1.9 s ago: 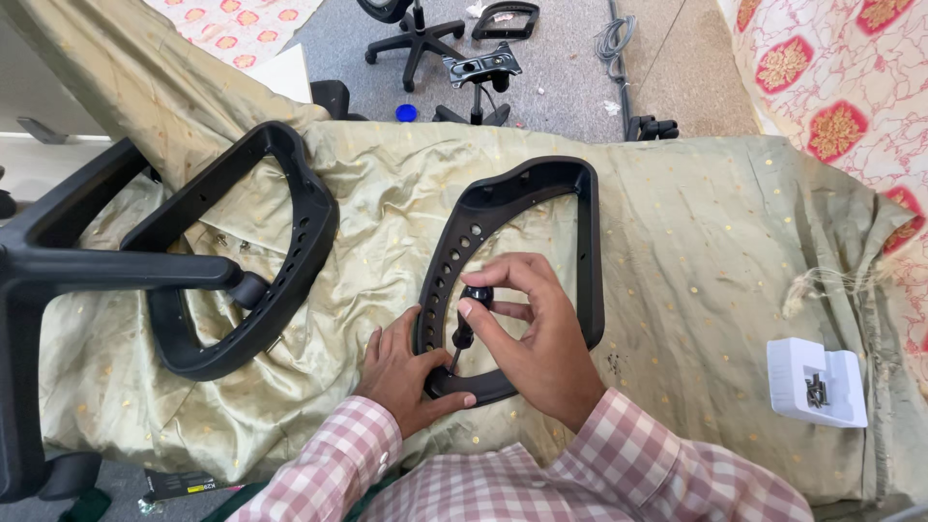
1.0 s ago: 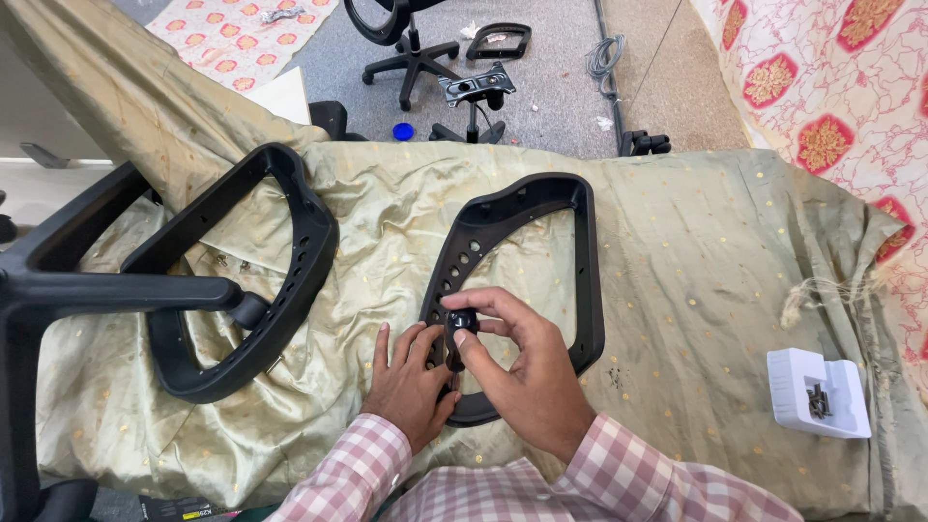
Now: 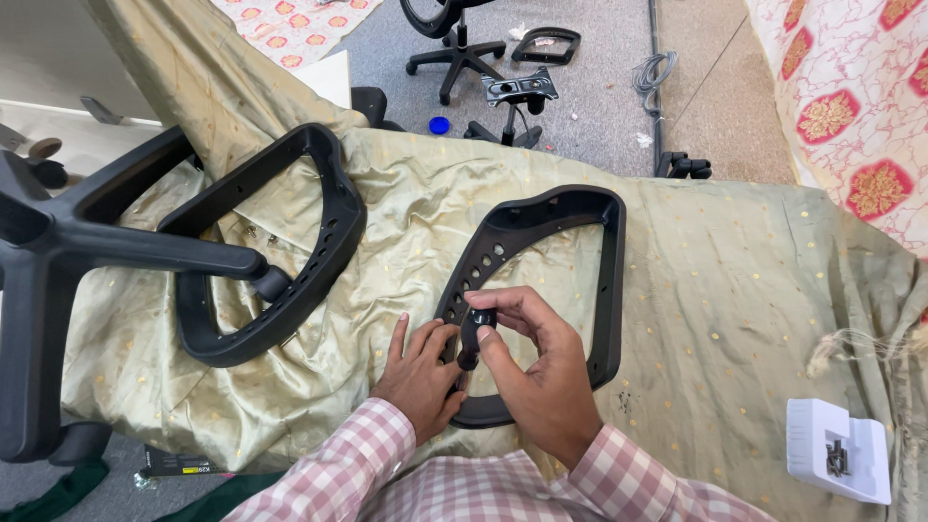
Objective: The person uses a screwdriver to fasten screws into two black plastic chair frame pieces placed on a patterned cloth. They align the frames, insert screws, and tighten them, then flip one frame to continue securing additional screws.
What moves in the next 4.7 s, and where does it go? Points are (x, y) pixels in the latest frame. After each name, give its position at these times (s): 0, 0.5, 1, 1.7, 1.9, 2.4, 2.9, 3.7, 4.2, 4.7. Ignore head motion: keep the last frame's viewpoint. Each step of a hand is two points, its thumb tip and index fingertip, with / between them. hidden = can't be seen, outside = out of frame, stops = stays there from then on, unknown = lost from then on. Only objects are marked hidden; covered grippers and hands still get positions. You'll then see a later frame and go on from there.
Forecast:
black-handled screwdriver: (474, 336) (475, 334) (477, 330) (475, 329) (474, 326) (471, 327) (467, 324) (500, 353) stops
left hand: (460, 400)/(455, 374) (462, 397)/(456, 375) (459, 394)/(463, 361) (458, 394)/(454, 356) (458, 394)/(460, 357) (460, 397)/(464, 355) (453, 402)/(449, 387) (468, 395)/(465, 373) (475, 392)/(467, 364) (466, 395)/(454, 382)
right hand: (479, 331)/(472, 304) (470, 332)/(472, 315) (469, 333)/(468, 318) (462, 341)/(464, 322) (470, 338)/(467, 309) (456, 337)/(462, 310) (458, 340)/(461, 310) (464, 350)/(459, 331) (459, 346)/(454, 327) (458, 343)/(453, 327)

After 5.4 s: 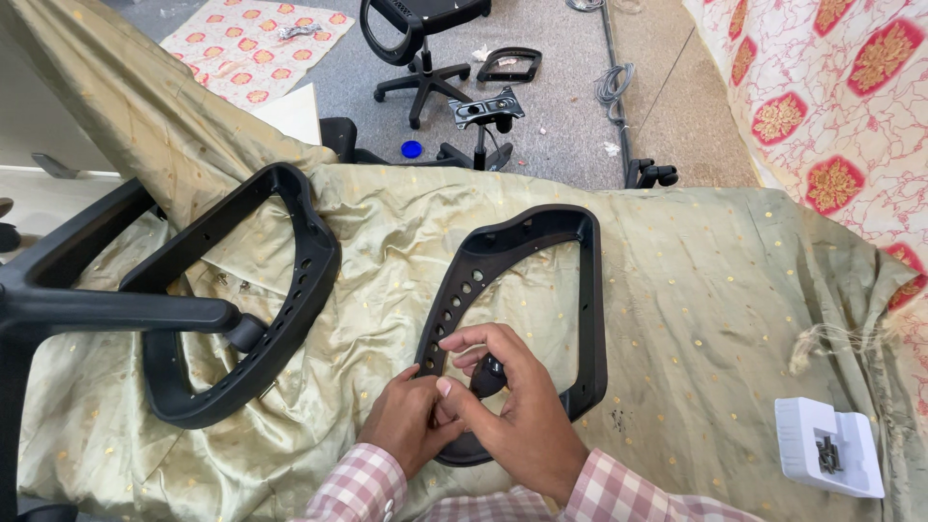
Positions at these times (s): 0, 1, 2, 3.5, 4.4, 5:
black-handled screwdriver: (486, 378) (461, 363) (452, 367) (457, 373) (561, 394) (560, 395)
black plastic chair armrest frame: (513, 329) (510, 330) (502, 330) (493, 324) (491, 311) (492, 315)
left hand: (466, 423)/(446, 417) (447, 442)/(436, 429) (446, 441)/(434, 420) (432, 432)/(424, 421) (416, 406)/(428, 402) (406, 448)/(419, 409)
right hand: (447, 385)/(447, 349) (448, 379)/(453, 331) (454, 369)/(445, 329) (461, 377)/(475, 335) (582, 386)/(599, 367) (579, 389)/(596, 366)

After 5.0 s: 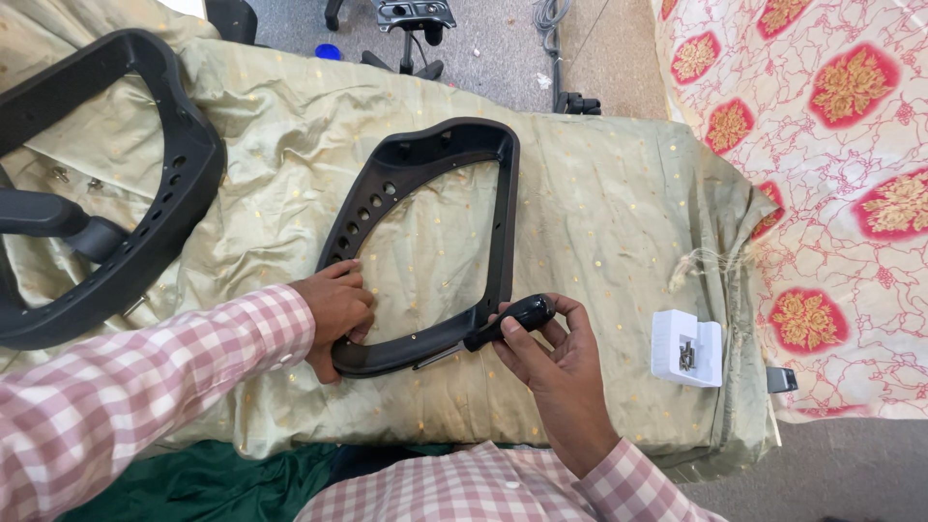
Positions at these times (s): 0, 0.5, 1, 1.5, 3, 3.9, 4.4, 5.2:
black-handled screwdriver: (493, 329) (438, 315) (387, 325) (383, 350) (378, 356) (381, 354) (378, 353) (378, 369)
left hand: (326, 382)/(341, 343) (328, 402)/(349, 358) (331, 397)/(361, 356) (342, 379)/(373, 319) (336, 401)/(366, 335) stops
right hand: (513, 324)/(531, 301) (437, 307)/(463, 277) (364, 358)/(383, 346) (359, 366)/(372, 359) (360, 368)/(375, 356) (360, 363)/(378, 356) (362, 367)/(381, 352) (379, 389)/(362, 356)

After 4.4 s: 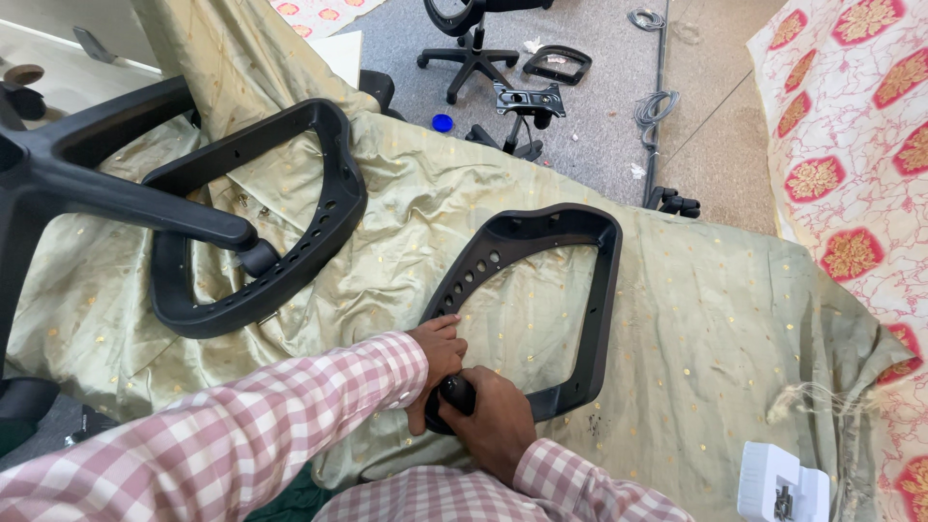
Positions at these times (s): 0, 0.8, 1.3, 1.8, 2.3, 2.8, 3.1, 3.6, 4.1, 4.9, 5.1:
black-handled screwdriver: (457, 393) (454, 409) (460, 412) (461, 412) (456, 407) (453, 393) (441, 396) (437, 398) (438, 395) (515, 361) (542, 359)
left hand: (405, 432)/(443, 368) (406, 437)/(441, 368) (406, 444)/(433, 379) (404, 437)/(428, 385) (403, 436)/(426, 383) (406, 433)/(421, 387) (403, 435)/(423, 390) (406, 432)/(425, 383) (405, 432)/(427, 388) (484, 377)/(487, 359) (510, 358)/(514, 351)
right hand: (441, 403)/(459, 393) (451, 428)/(442, 392) (454, 432)/(441, 403) (450, 429)/(447, 402) (444, 425)/(447, 396) (436, 407)/(451, 396) (429, 412)/(455, 401) (431, 414)/(456, 399) (428, 409)/(454, 393) (496, 366)/(501, 369) (518, 357)/(522, 364)

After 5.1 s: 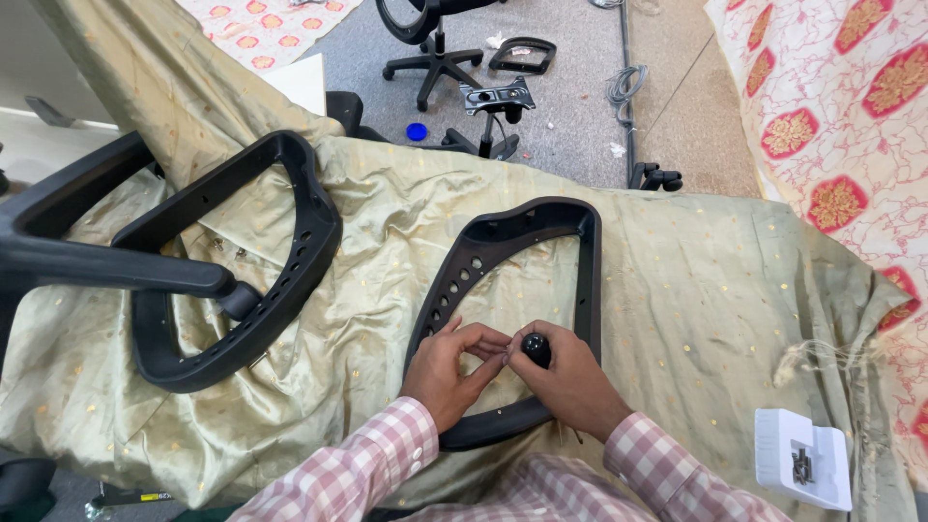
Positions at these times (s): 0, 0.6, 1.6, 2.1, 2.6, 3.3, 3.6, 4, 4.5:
black-handled screwdriver: (536, 351) (634, 357) (616, 383) (623, 358) (535, 364) (543, 370) (560, 362) (587, 346) (564, 345)
black plastic chair armrest frame: (506, 319) (506, 319) (506, 319) (506, 319) (507, 315) (508, 318) (549, 321) stops
small metal screw: hidden hidden hidden hidden (503, 425) (565, 392) stops
left hand: (504, 356)/(507, 348) (512, 326)/(509, 327) (490, 330)/(486, 326) (492, 372)/(487, 368) (488, 454)/(485, 413) (555, 442)/(535, 370) outside outside outside
right hand: (512, 353)/(518, 359) (602, 352)/(615, 342) (582, 379)/(592, 366) (601, 357)/(617, 327) (531, 355)/(547, 319) (540, 366)/(556, 332) (567, 349)/(585, 318) (596, 334)/(612, 304) (567, 329)/(586, 302)

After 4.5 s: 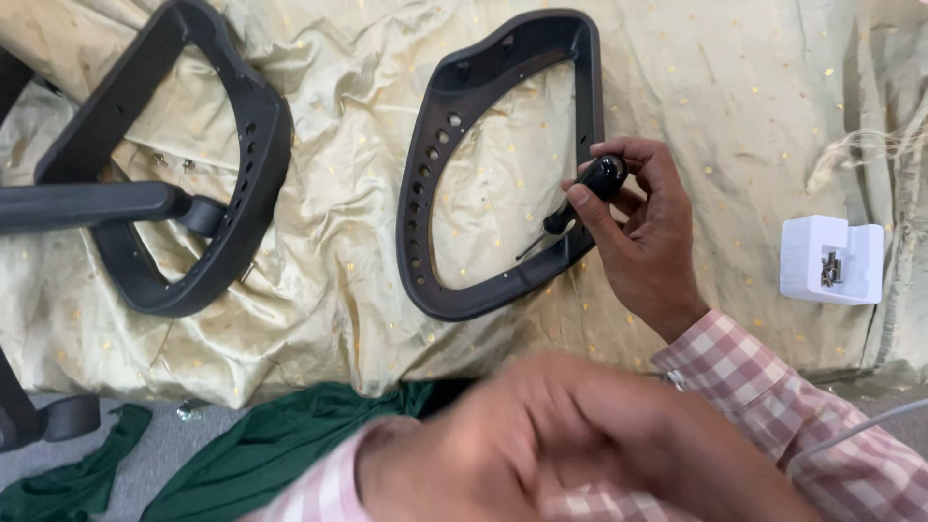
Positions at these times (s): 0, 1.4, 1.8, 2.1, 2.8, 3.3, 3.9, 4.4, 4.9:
black-handled screwdriver: (571, 209) (542, 220) (527, 217) (538, 220) (549, 224) (541, 212) (535, 205) (511, 175) (560, 178)
small metal screw: (567, 252) (567, 252) (500, 281) (506, 278) (509, 278) hidden hidden hidden hidden
left hand: (651, 452)/(666, 437) (507, 296)/(493, 272) (508, 297)/(494, 271) (507, 298)/(495, 271) (507, 297)/(495, 271) (516, 251)/(522, 237) (521, 254)/(504, 246) (489, 221)/(476, 224) (545, 236)/(524, 224)
right hand: (574, 189)/(597, 150) (538, 224)/(549, 183) (519, 212)/(543, 179) (538, 193)/(550, 181) (556, 203)/(577, 194) (565, 200)/(551, 167) (542, 202)/(566, 161) (571, 216)/(580, 184) (560, 255)/(563, 231)

